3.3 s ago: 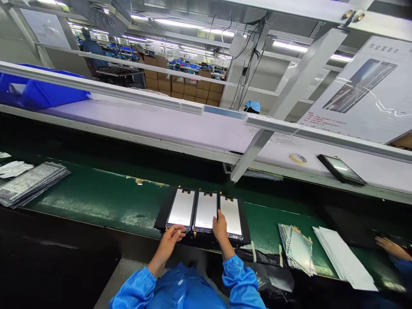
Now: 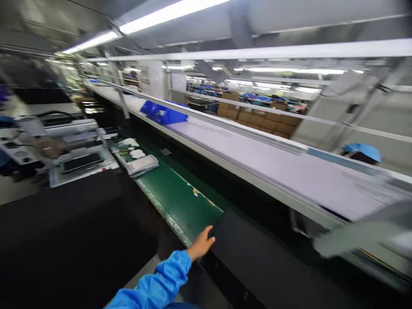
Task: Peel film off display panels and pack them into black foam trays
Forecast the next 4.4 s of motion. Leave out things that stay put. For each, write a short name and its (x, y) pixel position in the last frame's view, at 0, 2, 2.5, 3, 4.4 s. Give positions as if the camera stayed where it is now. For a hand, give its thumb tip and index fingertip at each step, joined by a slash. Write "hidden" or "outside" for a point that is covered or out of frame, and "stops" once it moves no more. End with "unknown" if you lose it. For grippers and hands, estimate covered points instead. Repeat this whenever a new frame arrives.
glossy black display panel: (165, 152) hidden (172, 148) (156, 164) outside

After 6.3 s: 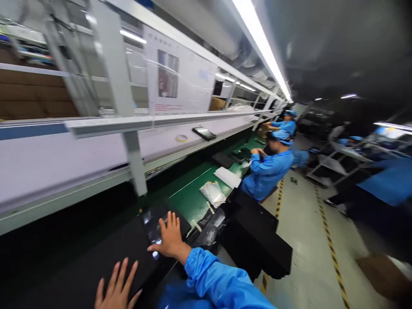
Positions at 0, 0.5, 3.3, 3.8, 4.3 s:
clear touch glass with dark border: (213, 194) (213, 194) hidden hidden (233, 204)

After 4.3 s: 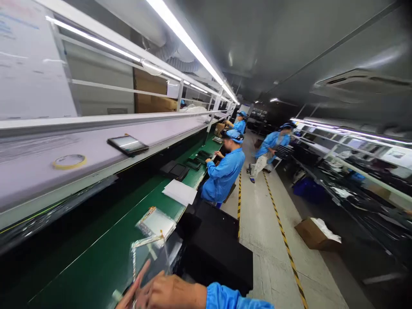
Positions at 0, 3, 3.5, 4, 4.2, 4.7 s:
clear touch glass with dark border: (151, 264) hidden (109, 278) (124, 267) (119, 269) (122, 266)

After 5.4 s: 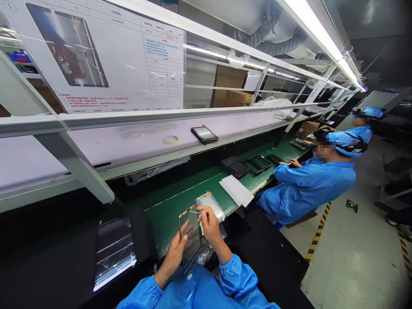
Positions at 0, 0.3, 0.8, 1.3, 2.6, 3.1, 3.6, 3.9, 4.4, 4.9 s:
clear touch glass with dark border: (190, 238) (183, 232) (177, 222) (184, 225) (190, 227) (191, 229) (192, 235) (188, 229) (187, 228) (183, 228)
left hand: (187, 232)/(189, 221) (175, 227)/(177, 216) (174, 219)/(173, 209) (183, 226)/(181, 215) (186, 227)/(186, 215) (191, 228)/(192, 217) (192, 233)/(195, 222) (187, 232)/(189, 222) (182, 230)/(182, 218) (180, 231)/(180, 218)
right hand: (204, 211)/(200, 216) (232, 207)/(231, 212) (228, 216)/(227, 213) (181, 216)/(179, 219) (189, 215)/(187, 218) (190, 215)/(188, 218) (187, 216)/(189, 218) (187, 212)/(189, 216) (183, 218)/(182, 220) (182, 219)/(179, 221)

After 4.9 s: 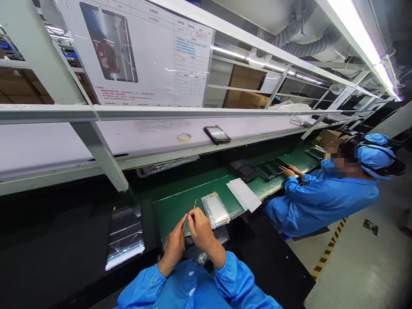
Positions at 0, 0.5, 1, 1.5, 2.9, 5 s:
clear touch glass with dark border: (191, 226) (189, 226) (163, 212) (167, 214) (179, 220) (222, 212)
left hand: (187, 227)/(188, 215) (187, 228)/(188, 217) (157, 211)/(157, 202) (158, 214)/(161, 206) (173, 216)/(175, 208) (214, 206)/(211, 201)
right hand: (191, 216)/(188, 218) (193, 213)/(191, 215) (224, 220)/(224, 223) unknown

